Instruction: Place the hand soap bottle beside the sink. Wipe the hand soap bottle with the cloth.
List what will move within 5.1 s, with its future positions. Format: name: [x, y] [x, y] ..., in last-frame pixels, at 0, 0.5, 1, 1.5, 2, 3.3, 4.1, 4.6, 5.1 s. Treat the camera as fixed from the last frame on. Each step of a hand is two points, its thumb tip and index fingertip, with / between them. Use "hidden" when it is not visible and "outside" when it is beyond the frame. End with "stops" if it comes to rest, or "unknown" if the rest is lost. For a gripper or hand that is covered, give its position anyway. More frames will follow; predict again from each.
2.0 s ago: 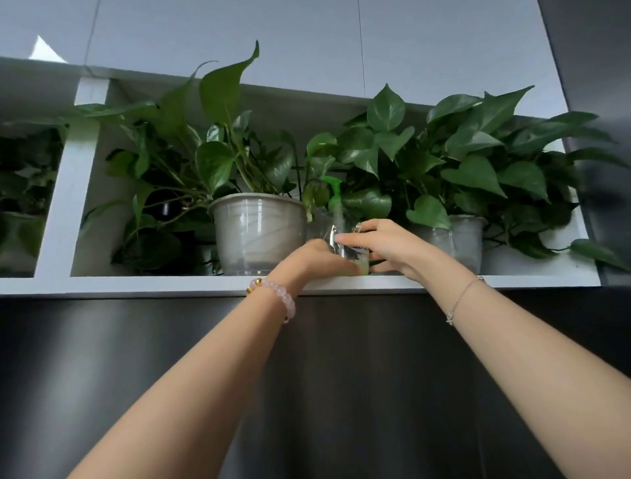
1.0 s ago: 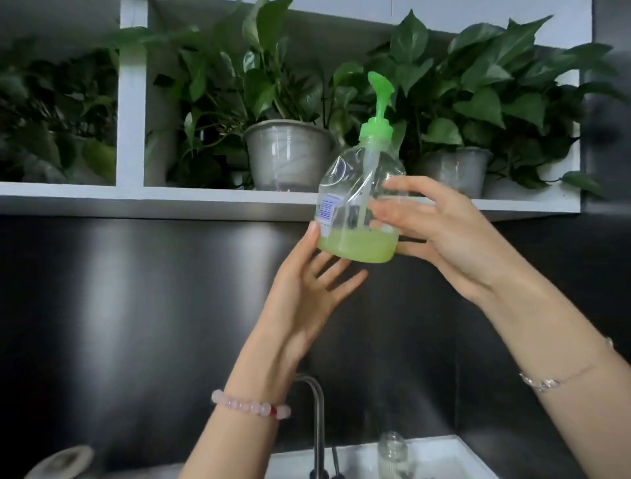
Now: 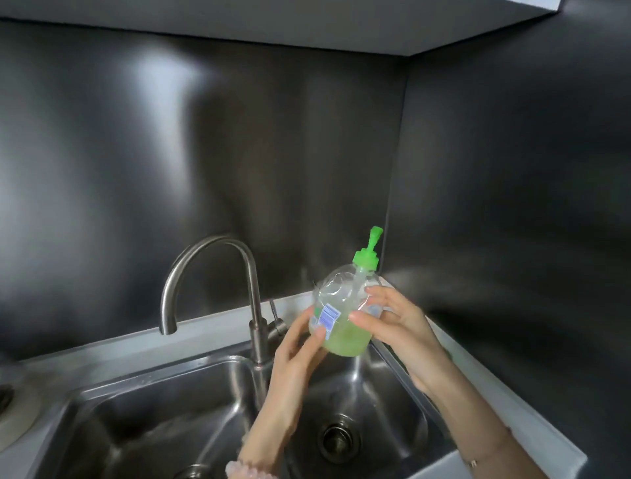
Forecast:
green pump soap bottle: [348, 306] [388, 276] [381, 293] [378, 289] [375, 285] [376, 284] [389, 290] [375, 273] [382, 277]
green and black cloth: [447, 354] [447, 354] [447, 354] [447, 354] [447, 354] [395, 299] [381, 261] [382, 282] [370, 286]
left hand: [328, 331]/[329, 306] [393, 301]/[379, 277] [391, 306]/[375, 296] [384, 302]/[374, 293] [375, 302]/[368, 291] [396, 314]/[378, 314] [372, 287]/[379, 267] [366, 298]/[377, 285] [362, 301]/[372, 293]
right hand: [350, 319]/[357, 291] [385, 287]/[393, 266] [380, 307]/[387, 286] [374, 300]/[384, 285] [372, 293]/[385, 278] [377, 286]/[381, 277] [382, 293]/[384, 283] [378, 275]/[379, 264] [382, 279]/[385, 269]

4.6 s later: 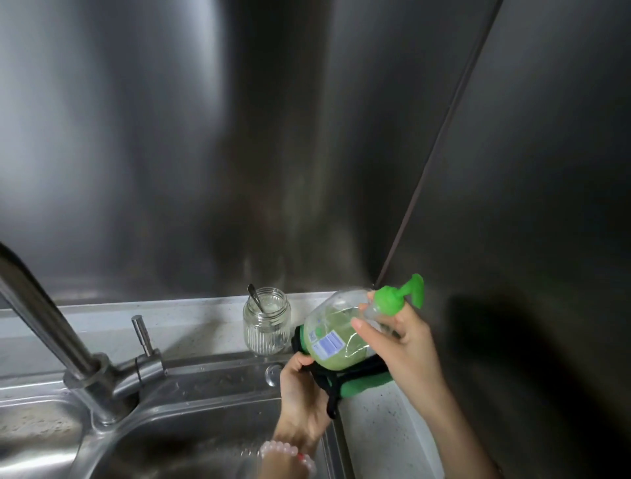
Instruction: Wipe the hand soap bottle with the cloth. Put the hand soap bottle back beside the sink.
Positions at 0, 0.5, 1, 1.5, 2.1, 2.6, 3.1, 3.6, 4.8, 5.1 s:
green pump soap bottle: [347, 328] [363, 329] [360, 354] [371, 304] [351, 315] [352, 316] [354, 316] [355, 317] [358, 309] [359, 309]
green and black cloth: [347, 375] [327, 363] [347, 317] [332, 369] [368, 419] [372, 427] [389, 420] [378, 422] stops
left hand: [323, 357]/[351, 340] [315, 358]/[342, 342] [332, 339]/[358, 327] [321, 374]/[328, 369] [359, 434]/[348, 397] [349, 415]/[356, 398] [374, 396]/[382, 396] [332, 325]/[333, 309] [372, 336]/[351, 294] [372, 337]/[353, 294]
right hand: [354, 326]/[363, 304] [366, 325]/[376, 307] [357, 350]/[365, 334] [374, 299]/[386, 284] [347, 305]/[367, 303] [345, 306]/[368, 302] [350, 307]/[365, 300] [379, 290]/[394, 263] [385, 274]/[367, 282] [380, 275]/[365, 277]

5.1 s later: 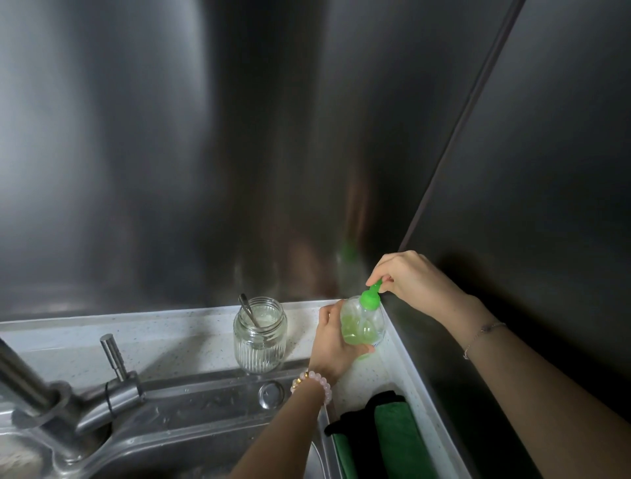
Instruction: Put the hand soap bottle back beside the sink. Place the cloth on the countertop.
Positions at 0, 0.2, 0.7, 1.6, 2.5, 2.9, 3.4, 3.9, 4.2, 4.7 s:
green and black cloth: [382, 440] [382, 440] [382, 440] [382, 440] [389, 471] outside outside hidden hidden hidden
left hand: [377, 351]/[355, 303] [375, 349]/[355, 302] [377, 347]/[354, 300] [343, 347]/[332, 331] [384, 442]/[380, 426] [335, 440]/[328, 408] outside unknown
right hand: [387, 283]/[369, 285] [383, 284]/[367, 281] [376, 286]/[365, 281] [406, 338]/[406, 315] outside outside outside unknown

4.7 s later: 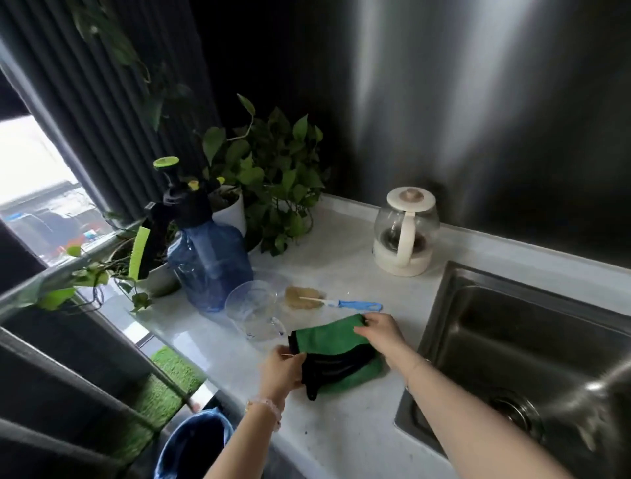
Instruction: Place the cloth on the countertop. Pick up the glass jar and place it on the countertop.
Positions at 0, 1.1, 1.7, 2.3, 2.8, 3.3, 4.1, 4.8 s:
ribbed glass jar with spoon: outside outside outside outside outside outside [577, 371] [370, 264]
left hand: [303, 357]/[300, 354] outside outside outside outside outside [591, 428]/[546, 353] [370, 288]/[359, 260]
right hand: [353, 331]/[357, 321] outside outside outside outside outside [582, 415]/[608, 359] [368, 284]/[380, 256]

